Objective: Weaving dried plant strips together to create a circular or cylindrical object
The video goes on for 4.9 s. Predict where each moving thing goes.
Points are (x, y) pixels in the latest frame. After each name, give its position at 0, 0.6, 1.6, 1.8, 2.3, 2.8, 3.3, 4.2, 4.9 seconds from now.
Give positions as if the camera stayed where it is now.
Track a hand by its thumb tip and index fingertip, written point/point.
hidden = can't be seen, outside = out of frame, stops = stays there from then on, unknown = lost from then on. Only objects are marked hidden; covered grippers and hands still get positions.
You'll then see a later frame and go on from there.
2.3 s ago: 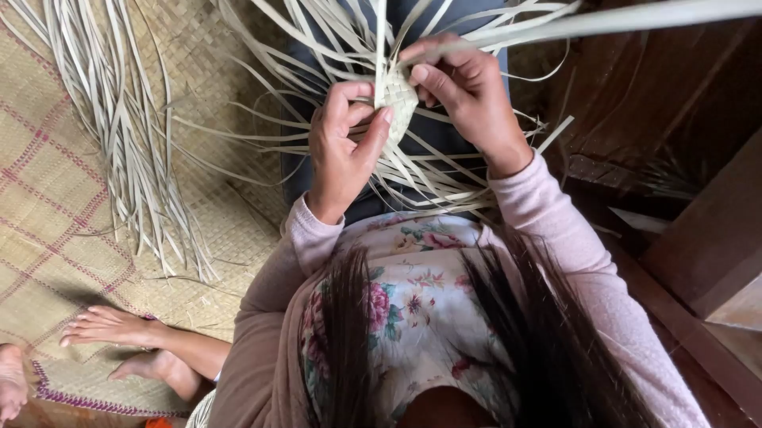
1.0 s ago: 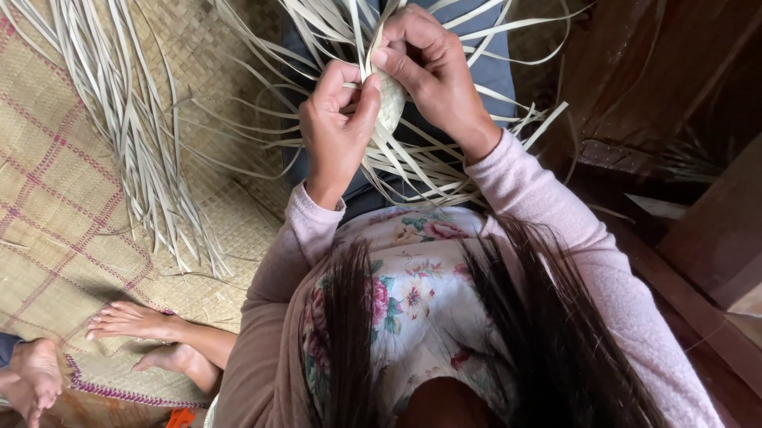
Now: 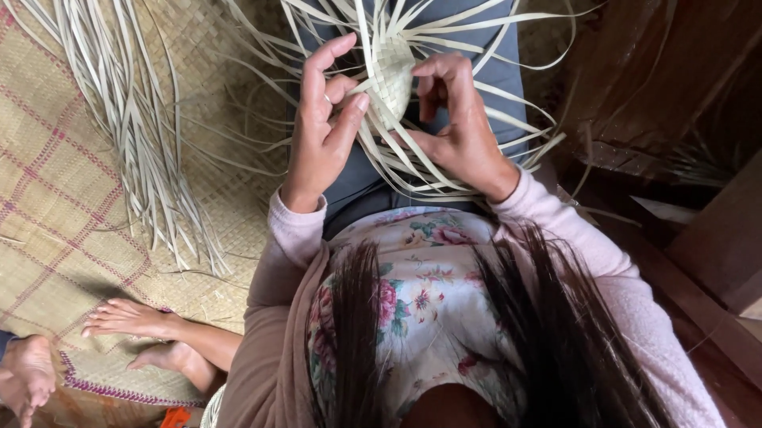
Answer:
partly woven basket with long loose strips: (389, 81) (398, 91) (399, 60) (397, 73) (396, 73) (380, 98) (384, 98) (383, 142) (399, 54)
left hand: (366, 100)/(345, 41) (377, 103)/(368, 42) (398, 134)/(349, 43) (400, 117)/outside (433, 142)/(443, 95) (371, 69)/(384, 44) (364, 74)/(378, 53) (355, 205)/(343, 97) (326, 67)/(320, 70)
right hand: (390, 127)/(419, 68) (410, 83)/(410, 77) (424, 177)/(423, 42) (405, 204)/(427, 59) (366, 18)/outside (351, 44)/(306, 20) (342, 32)/(320, 18) (403, 215)/(418, 84) (445, 95)/(444, 74)

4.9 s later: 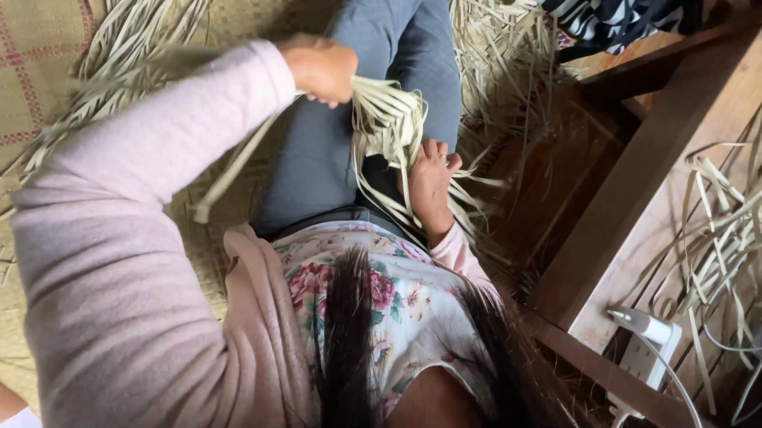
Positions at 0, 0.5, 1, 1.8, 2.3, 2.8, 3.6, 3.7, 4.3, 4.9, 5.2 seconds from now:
partly woven basket with long loose strips: (393, 122) (451, 57) outside outside outside outside (368, 138) (368, 134) (368, 121) (343, 121) (330, 118)
right hand: (409, 165)/(414, 151) (434, 178)/(430, 131) (540, 14)/outside outside (561, 72)/outside (449, 65)/outside (376, 187)/(391, 98) (381, 180)/(402, 100) (387, 162)/(391, 157) (373, 165)/(383, 109) (329, 159)/(329, 127)

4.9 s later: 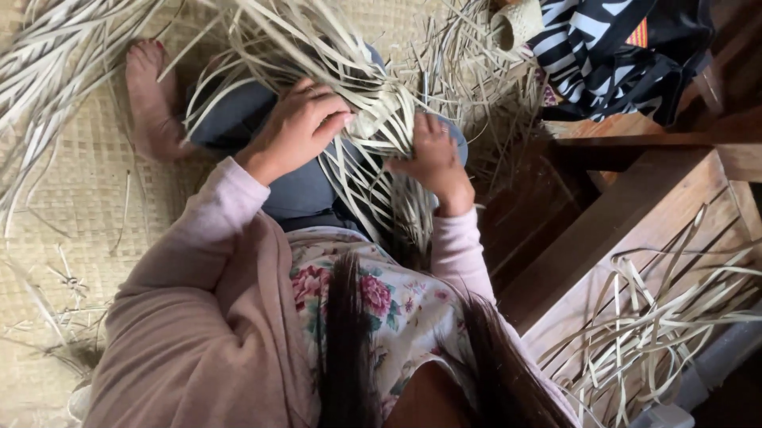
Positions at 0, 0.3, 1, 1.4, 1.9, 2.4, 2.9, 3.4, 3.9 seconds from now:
left hand: (348, 114)/(344, 119) (352, 108)/(354, 112) (347, 114)/(347, 118) (357, 124)/(358, 129) (350, 111)/(350, 118) (362, 128)/(356, 127) (357, 138)/(351, 133) (367, 136)/(363, 135) (357, 130)/(355, 135)
right hand: (386, 166)/(414, 115) (376, 156)/(392, 125) (372, 140)/(380, 117) (363, 156)/(380, 148) (368, 150)/(376, 141) (371, 159)/(371, 155) (374, 153)/(375, 152) (396, 136)/(395, 140) (356, 160)/(349, 145)

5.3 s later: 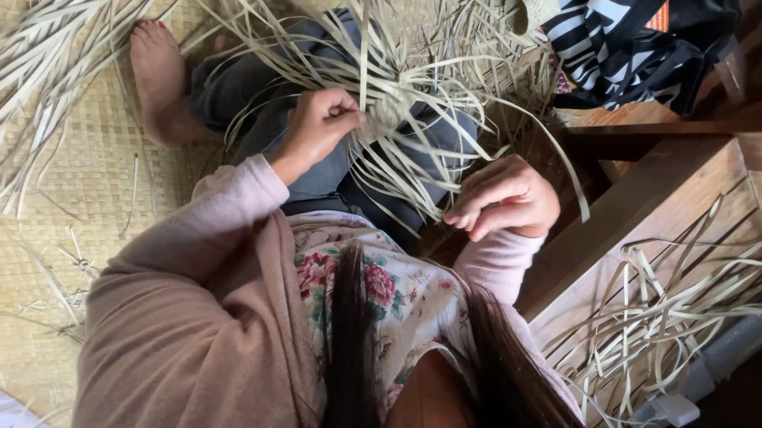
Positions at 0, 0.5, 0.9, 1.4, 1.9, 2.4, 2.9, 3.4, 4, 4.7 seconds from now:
partly woven basket with long loose strips: (383, 112) (369, 103) (362, 107) (363, 109) (353, 109) (356, 114) (359, 115) (374, 110) stops
left hand: (364, 115)/(360, 116) (358, 113)/(354, 108) (362, 121)/(356, 114) (358, 98)/(358, 50) unknown
right hand: (452, 217)/(457, 217) (365, 117)/(380, 98) (365, 115)/(364, 100) (359, 124)/(365, 114) (365, 110)/(364, 91) (370, 126)/(366, 106) (366, 144)/(363, 124) (367, 132)/(374, 121) (375, 127)/(361, 127) (367, 121)/(388, 108)

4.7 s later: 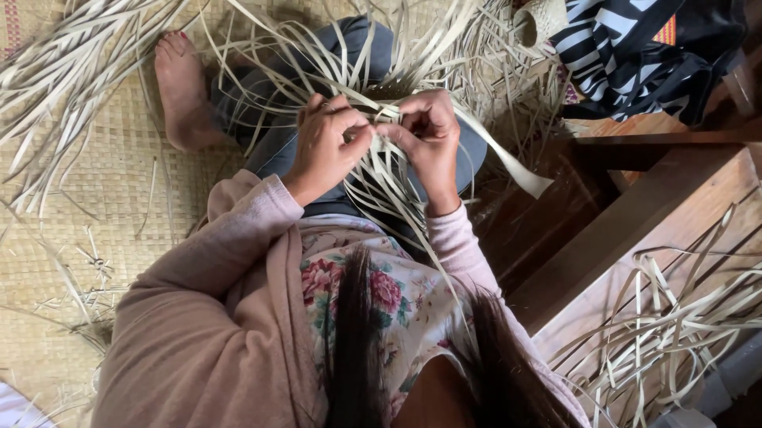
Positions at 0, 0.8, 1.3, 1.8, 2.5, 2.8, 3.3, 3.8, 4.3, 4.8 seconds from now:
partly woven basket with long loose strips: (383, 113) (379, 111) (379, 111) (378, 113) (375, 118) (370, 118) (372, 119) (374, 126) (373, 122) (378, 128)
left hand: (372, 130)/(366, 138) (379, 125)/(386, 124) (384, 101)/(386, 41) unknown
right hand: (377, 125)/(398, 113) (377, 137)/(378, 121) (375, 140)/(375, 129) (377, 140)/(392, 127) (373, 132)/(375, 121) (373, 133)/(375, 122) (373, 143)/(369, 125) (372, 124)/(381, 115) (372, 134)/(375, 135) (383, 125)/(383, 118)

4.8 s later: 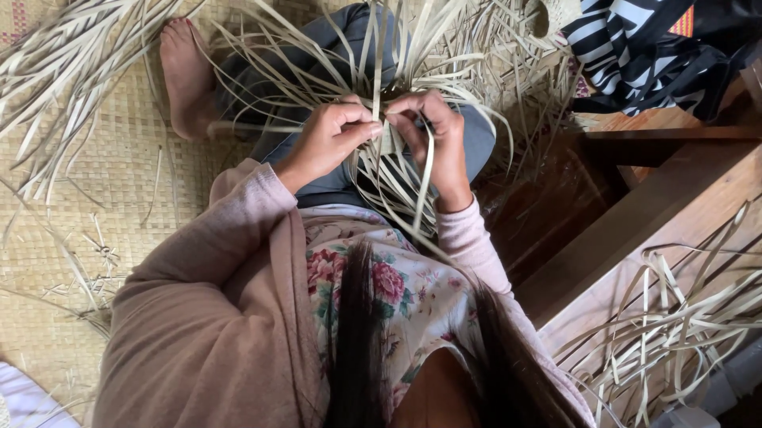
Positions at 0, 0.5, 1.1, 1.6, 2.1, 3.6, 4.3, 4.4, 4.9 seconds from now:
partly woven basket with long loose strips: (383, 119) (383, 116) (384, 109) (378, 71) (366, 99) (358, 94) (361, 96) (360, 97) (353, 95)
left hand: (378, 129)/(373, 136) (373, 128)/(347, 139) (364, 119)/(360, 130) (367, 76)/(334, 91) (359, 107)/(348, 112) (276, 15)/(284, 26) (328, 52)/(331, 53) (273, 37)/(271, 37) (340, 87)/(332, 93)
right hand: (389, 116)/(389, 108) (446, 55)/(507, 16) (376, 162)/(371, 152) (399, 171)/(396, 166) (362, 119)/(367, 107) (382, 102)/(368, 91) (373, 108)/(372, 102) (374, 109)/(371, 100) (354, 117)/(362, 97)

